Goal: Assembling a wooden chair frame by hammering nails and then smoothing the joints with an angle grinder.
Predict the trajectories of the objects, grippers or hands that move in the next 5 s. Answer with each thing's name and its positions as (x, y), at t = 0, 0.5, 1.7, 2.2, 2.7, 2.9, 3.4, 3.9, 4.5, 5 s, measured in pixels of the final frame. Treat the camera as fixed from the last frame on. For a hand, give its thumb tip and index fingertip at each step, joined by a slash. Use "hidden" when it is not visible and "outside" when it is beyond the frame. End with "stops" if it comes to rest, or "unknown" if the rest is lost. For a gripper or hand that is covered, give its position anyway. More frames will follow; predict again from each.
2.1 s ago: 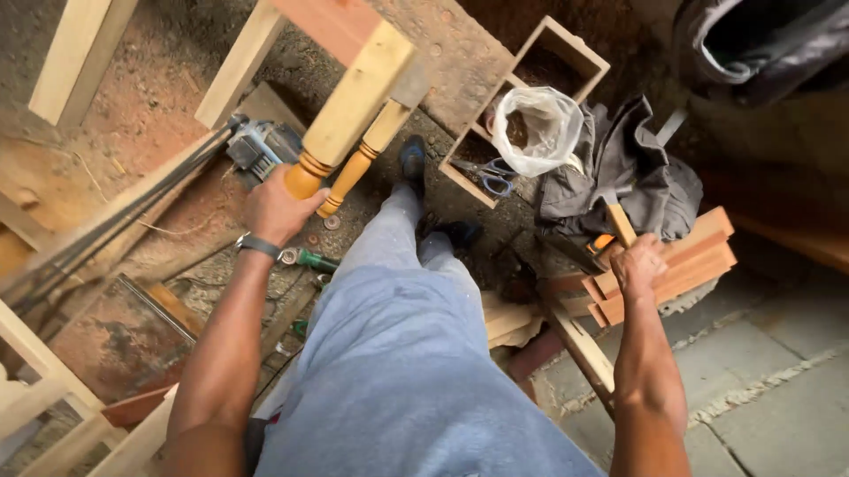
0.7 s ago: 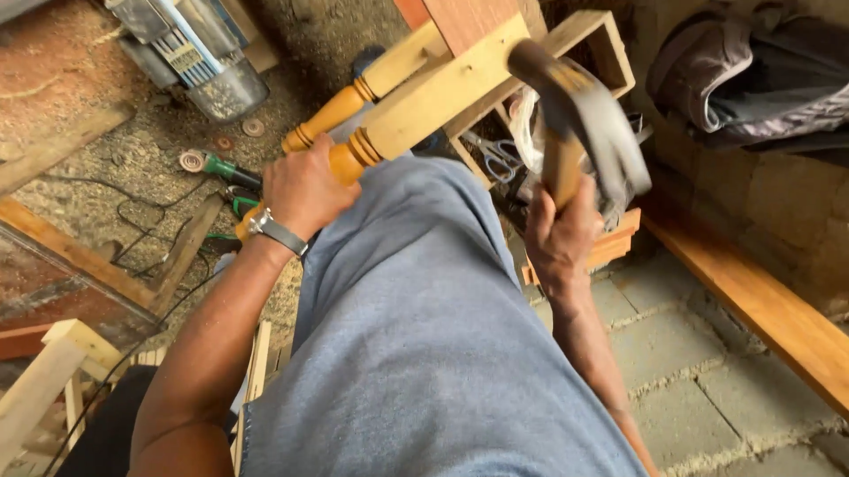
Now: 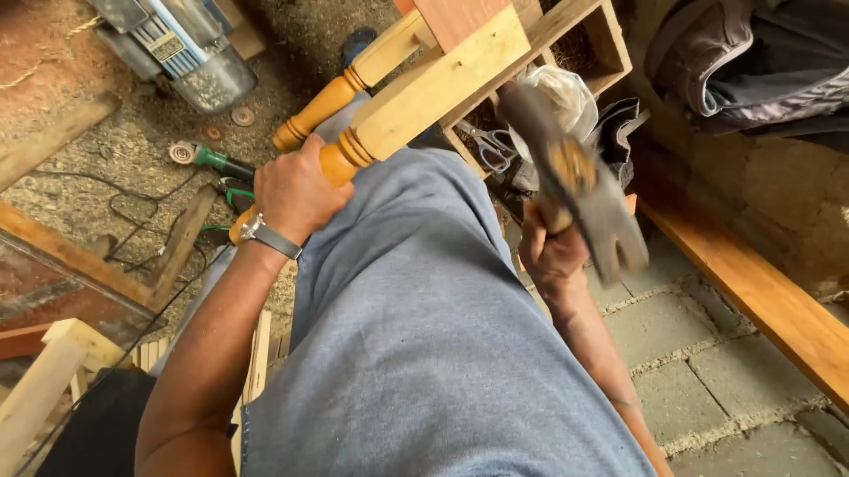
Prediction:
claw hammer with wooden handle: (564, 186) (527, 114) (549, 70) hidden outside outside (640, 208) (584, 260) (613, 253) (613, 234)
wooden chair frame: (444, 46) (444, 34) outside hidden hidden hidden outside stops
left hand: (355, 176)/(324, 152) (354, 174)/(324, 151) outside unknown
right hand: (522, 179)/(542, 184) (512, 166)/(541, 155) (533, 139)/(559, 136) outside outside outside (608, 226)/(601, 240) (577, 282)/(568, 294) (604, 274)/(598, 297) (604, 257)/(593, 285)

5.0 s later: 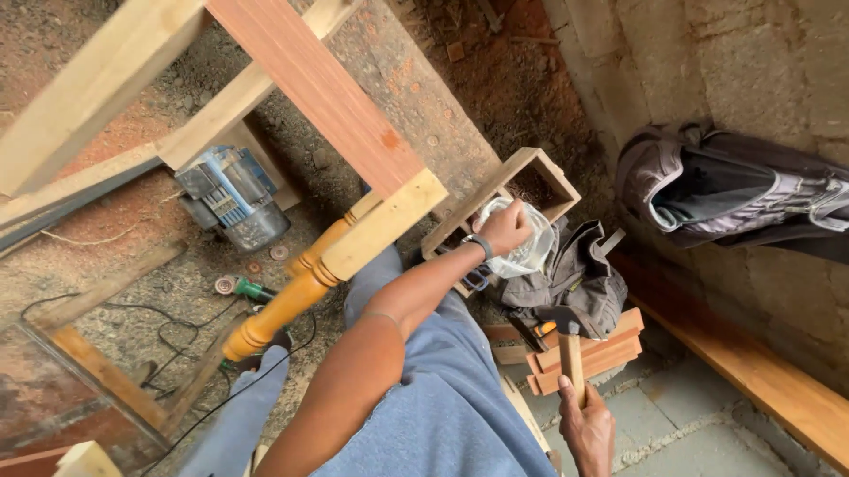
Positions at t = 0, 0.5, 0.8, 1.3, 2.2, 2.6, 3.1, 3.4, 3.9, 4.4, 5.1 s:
claw hammer with wooden handle: (570, 352) (590, 228) (504, 33) outside outside outside outside outside outside outside outside
wooden chair frame: (312, 93) (312, 93) (331, 121) (351, 138) (349, 144) (349, 142) (349, 139) (331, 123) (351, 118) stops
left hand: (524, 226)/(519, 228) (417, 134)/(432, 122) outside outside outside outside outside outside outside outside outside
right hand: (564, 377)/(563, 409) (570, 260)/(559, 284) (482, 86)/(482, 107) outside outside outside outside outside (312, 21)/(341, 45) (280, 22)/(321, 45) (269, 3)/(313, 16)

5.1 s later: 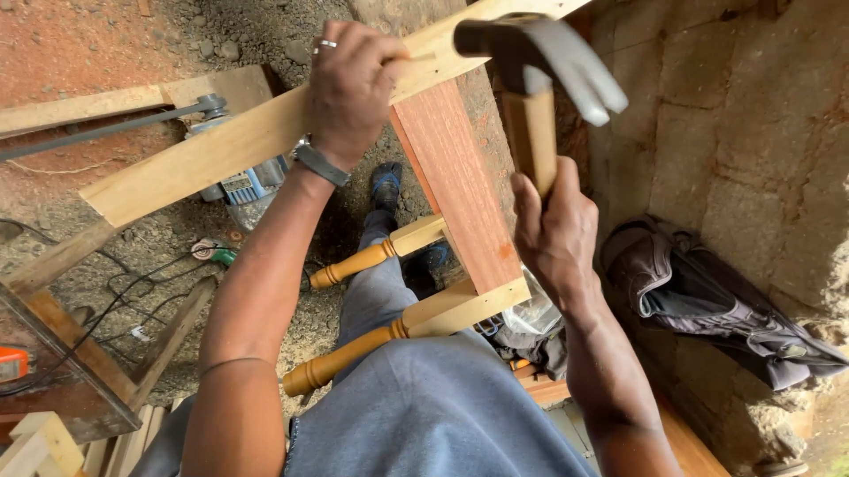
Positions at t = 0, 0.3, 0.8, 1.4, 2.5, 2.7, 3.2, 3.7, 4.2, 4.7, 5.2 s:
claw hammer with wooden handle: (531, 117) (564, 126) (508, 136) (463, 130) (612, 368) (596, 363) (553, 324) (584, 340) (553, 322) (608, 373) (572, 369)
wooden chair frame: (454, 179) (455, 180) (447, 183) (443, 188) (479, 257) (479, 258) (477, 262) (480, 257) (483, 248) (477, 257) (482, 264)
metal nail: (419, 57) (381, 88) (381, 88) (381, 91) (512, 304) (508, 303) (503, 310) (506, 300) (502, 291) (473, 304) (478, 311)
left hand: (405, 55)/(397, 61) (372, 86)/(364, 84) (371, 87)/(364, 86) (373, 89)/(364, 88) (508, 311)/(499, 305) (500, 309)/(494, 301) (497, 318)/(490, 308) (503, 307)/(494, 298) (495, 296)/(490, 290) (464, 310)/(456, 304) (472, 315)/(465, 311)
right hand: (521, 174)/(538, 178) (534, 186)/(539, 191) (497, 200)/(514, 198) (466, 183)/(492, 188) (596, 406)/(588, 397) (586, 401)/(582, 394) (553, 362)/(571, 358) (576, 378)/(583, 371) (550, 357)/(558, 356) (589, 410)/(586, 393) (562, 409)/(567, 396)

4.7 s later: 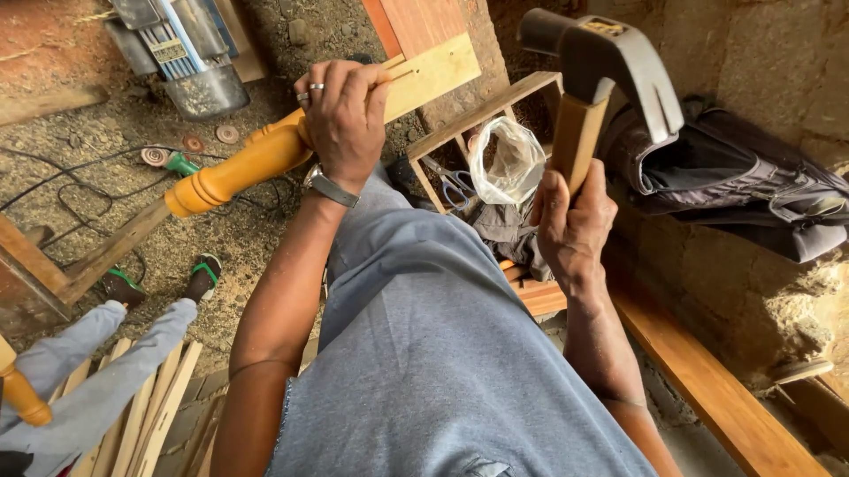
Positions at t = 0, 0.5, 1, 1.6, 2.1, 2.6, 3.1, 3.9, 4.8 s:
claw hammer with wooden handle: (580, 122) (531, 128) (478, 125) (591, 123) (558, 124) (595, 144) (556, 201) (534, 274) (543, 272)
wooden chair frame: (414, 29) (419, 32) (417, 34) (421, 29) (422, 31) (417, 30) outside stops
metal nail: (403, 74) (407, 76) (403, 74) (433, 56) (439, 57) (438, 59) hidden hidden hidden
left hand: (389, 78)/(383, 78) (398, 78)/(391, 80) (401, 78)/(395, 82) (422, 62)/(413, 60) (432, 59)/(423, 58) (430, 61)/(424, 62) (424, 105)/(420, 92) (424, 174)/(417, 164) (435, 183)/(432, 184)
right hand: (551, 173)/(553, 176) (516, 181)/(529, 184) (490, 175)/(515, 154) (561, 177)/(561, 185) (540, 176)/(550, 180) (553, 187)/(561, 183) (541, 231)/(547, 244) (518, 297)/(531, 297) (541, 299)/(556, 292)

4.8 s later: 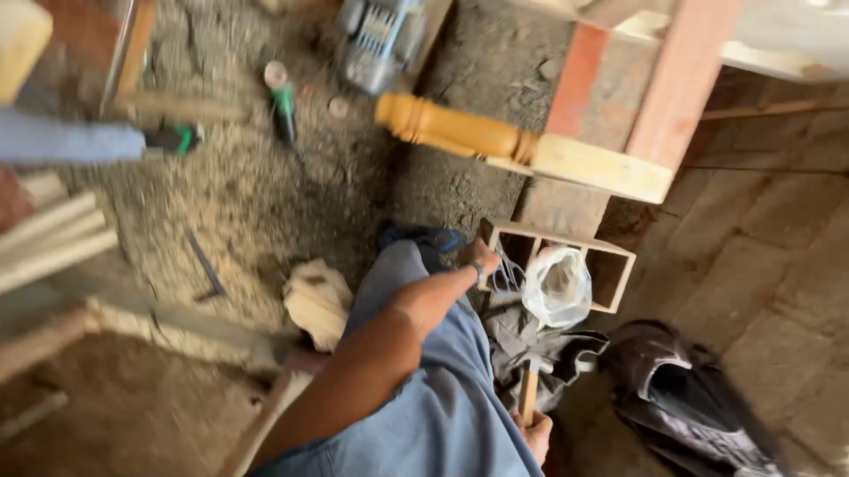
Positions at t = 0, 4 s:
claw hammer with wooden handle: (529, 390) (305, 280)
wooden compartment box with nail bag: (554, 272) (238, 296)
left hand: (491, 253)/(485, 253) (322, 283)/(328, 281)
right hand: (515, 412)/(529, 415) (304, 286)/(323, 274)

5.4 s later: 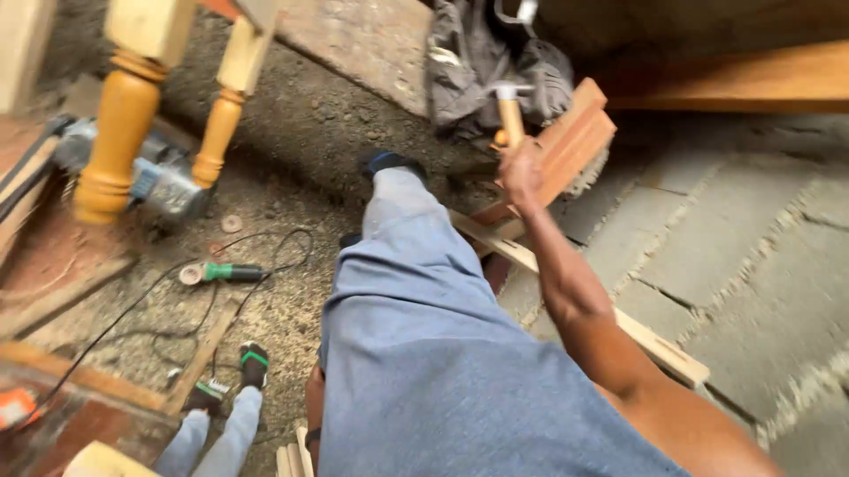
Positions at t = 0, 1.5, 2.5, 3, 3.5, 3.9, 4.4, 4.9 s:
green angle grinder: (223, 273) (223, 273) (213, 270) (232, 304) (275, 354) (310, 335) (356, 380) (269, 393)
left hand: (324, 353)/(325, 347) (293, 273)/(301, 278) (235, 255)/(231, 274) (252, 301)/(252, 311) (295, 342)/(299, 347) (330, 346)/(335, 348) (378, 350)/(384, 374) (297, 349)/(265, 402)
right hand: (506, 149)/(523, 132) (172, 208)/(126, 178) unknown

